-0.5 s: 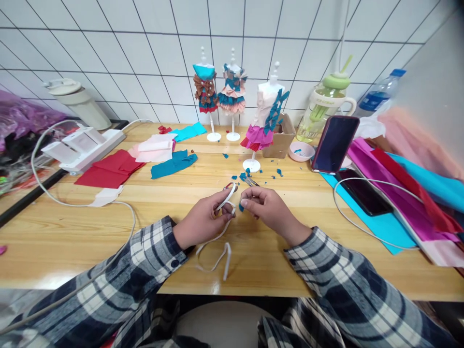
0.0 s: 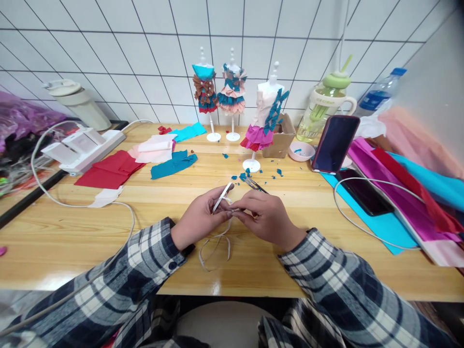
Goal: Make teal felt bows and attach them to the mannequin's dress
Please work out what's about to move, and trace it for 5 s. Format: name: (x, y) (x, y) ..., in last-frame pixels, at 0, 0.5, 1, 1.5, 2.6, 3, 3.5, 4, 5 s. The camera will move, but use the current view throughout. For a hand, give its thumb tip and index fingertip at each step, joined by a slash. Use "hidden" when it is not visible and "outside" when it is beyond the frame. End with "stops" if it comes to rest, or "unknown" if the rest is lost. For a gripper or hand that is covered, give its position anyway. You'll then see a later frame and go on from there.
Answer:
right hand: (237, 212)/(231, 209) (235, 208)/(233, 211) (235, 209)/(231, 205) (235, 211)/(236, 214) (238, 204)/(233, 203) (237, 205)/(232, 202) (237, 203)/(236, 196) (238, 206)/(232, 204) (240, 210)/(238, 212)

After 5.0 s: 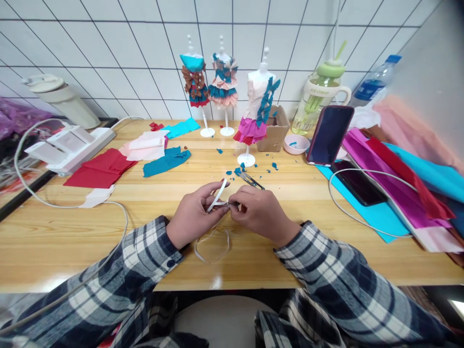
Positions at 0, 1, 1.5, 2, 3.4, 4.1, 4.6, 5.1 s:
thin white tape roll: (218, 195) (218, 193) (221, 196) (219, 202) (210, 184) (202, 180) (209, 185) (216, 187)
white tape backing strip: (212, 246) (211, 245) (208, 244) (218, 236) (227, 230) (223, 225) (224, 232) (224, 236)
black thread snips: (252, 181) (252, 181) (252, 181) (252, 181) (255, 182) (244, 184) (236, 214) (234, 213)
left hand: (229, 211)/(227, 183) (230, 210)/(229, 182) (223, 207)/(232, 206) (225, 198)/(220, 211) (218, 194)/(215, 194) (211, 188)/(209, 188) (218, 195)/(217, 197) (222, 200)/(222, 205)
right hand: (234, 206)/(232, 207) (233, 203)/(231, 205) (236, 199)/(237, 201) (230, 211)/(229, 211) (259, 187)/(257, 184) (238, 193)/(236, 188) (230, 195)/(224, 216) (227, 198)/(226, 217)

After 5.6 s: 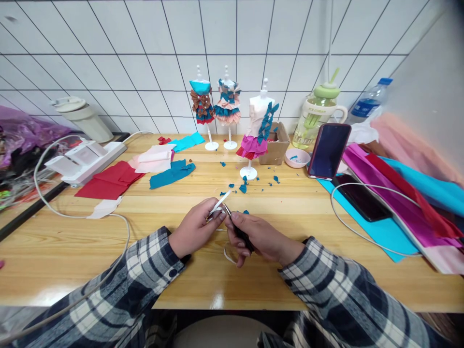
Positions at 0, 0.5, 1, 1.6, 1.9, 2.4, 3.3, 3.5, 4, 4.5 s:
thin white tape roll: (220, 202) (203, 192) (184, 189) (178, 190) stops
white tape backing strip: (228, 253) (233, 243) stops
teal felt bow: (246, 213) (246, 213) (246, 213) (246, 213) (246, 213) (242, 215) (237, 213) (236, 216) (234, 208) (234, 213)
black thread snips: (238, 228) (249, 212) (255, 196) (255, 204) stops
left hand: (226, 215)/(224, 218) (216, 204)/(220, 207) (187, 200)/(193, 200) (230, 205)/(235, 205) (237, 211)/(237, 210) (240, 215)/(238, 215) (235, 215)/(230, 213) (239, 218)/(232, 216) (238, 210)/(237, 209) (227, 209)/(233, 210)
right hand: (230, 212)/(232, 230) (243, 198)/(243, 210) (257, 199)/(258, 198) (258, 196)/(250, 191) (252, 200)/(247, 195) (252, 204)/(248, 202) (253, 197)/(265, 164) (240, 209)/(264, 170) (243, 206)/(271, 166) (242, 207)/(240, 210)

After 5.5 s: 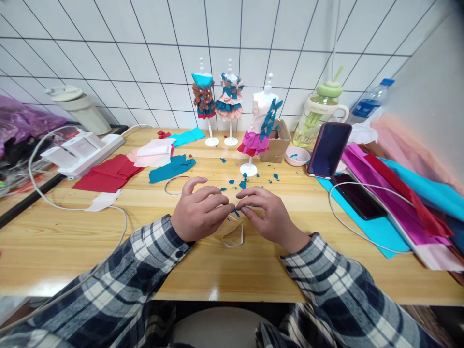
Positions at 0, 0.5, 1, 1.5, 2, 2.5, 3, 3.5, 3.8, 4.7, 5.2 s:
teal felt bow: (236, 211) (236, 209) (237, 208) (237, 204) (236, 206) (234, 204) (233, 205) (230, 211) (230, 207) (240, 196) (244, 207)
left hand: (227, 208)/(235, 209) (227, 210)/(232, 211) (228, 209)/(229, 211) (231, 210)/(235, 204) (230, 207)/(231, 205) (235, 208)/(233, 210) (238, 210)/(233, 213) (235, 212)/(233, 213) (236, 210)/(231, 212) (234, 196)/(233, 203) (228, 197)/(229, 200)
right hand: (242, 209)/(236, 210) (239, 209)/(235, 208) (237, 211)/(234, 208) (240, 207)/(238, 207) (238, 211)/(238, 195) (240, 206)/(242, 205) (241, 205)/(240, 200) (237, 212)/(234, 211) (238, 211)/(237, 198) (242, 196)/(244, 192) (258, 202)/(247, 194)

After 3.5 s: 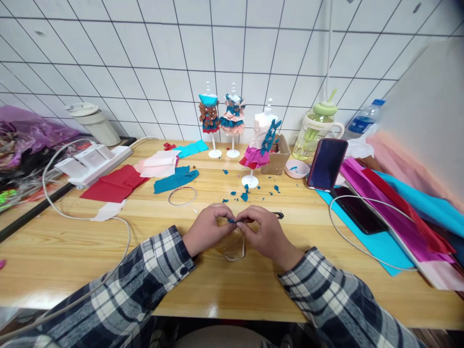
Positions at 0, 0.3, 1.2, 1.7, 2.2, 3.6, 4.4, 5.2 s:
teal felt bow: (233, 222) (233, 219) (243, 208) (247, 218) (243, 220) (241, 209) (271, 192) (265, 131)
mini mannequin with pink skirt: (260, 144) (260, 144) (260, 144) (260, 144) (260, 144) (260, 144) (256, 148) (260, 158)
left hand: (238, 223)/(236, 225) (239, 222)/(234, 224) (237, 208)/(236, 214) (231, 209)/(232, 211) (237, 225)/(242, 222) (238, 212)/(237, 215) (247, 184)/(246, 174) (253, 184)/(256, 189)
right hand: (240, 224)/(237, 223) (240, 223)/(240, 210) (245, 207)/(247, 204) (260, 214)/(250, 206) (253, 218)/(246, 216) (247, 207)/(246, 202) (276, 193)/(277, 194) (272, 134)/(272, 136)

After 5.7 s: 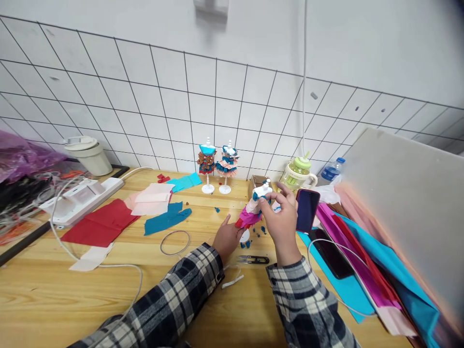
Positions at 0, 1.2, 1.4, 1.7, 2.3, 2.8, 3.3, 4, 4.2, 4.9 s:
teal felt bow: (260, 196) (254, 199) (250, 193) (239, 190) (241, 189) (262, 196) (258, 195) (264, 196) (262, 196) (250, 197)
left hand: (245, 229)/(247, 232) (245, 229)/(248, 227) (244, 224)/(247, 222) (242, 221)/(241, 223) (242, 224)/(241, 222) (244, 226)/(245, 222) (244, 226)/(245, 227) (245, 226)/(246, 225) (245, 226)/(247, 224) (244, 226)/(246, 221)
right hand: (263, 200)/(264, 201) (274, 211)/(284, 195) (275, 234)/(280, 222) (269, 240)/(265, 233) (275, 233)/(273, 225) (264, 201)/(268, 197) (258, 199)/(262, 198) (267, 195)/(267, 194) (265, 194)/(281, 178) (276, 196)/(280, 184)

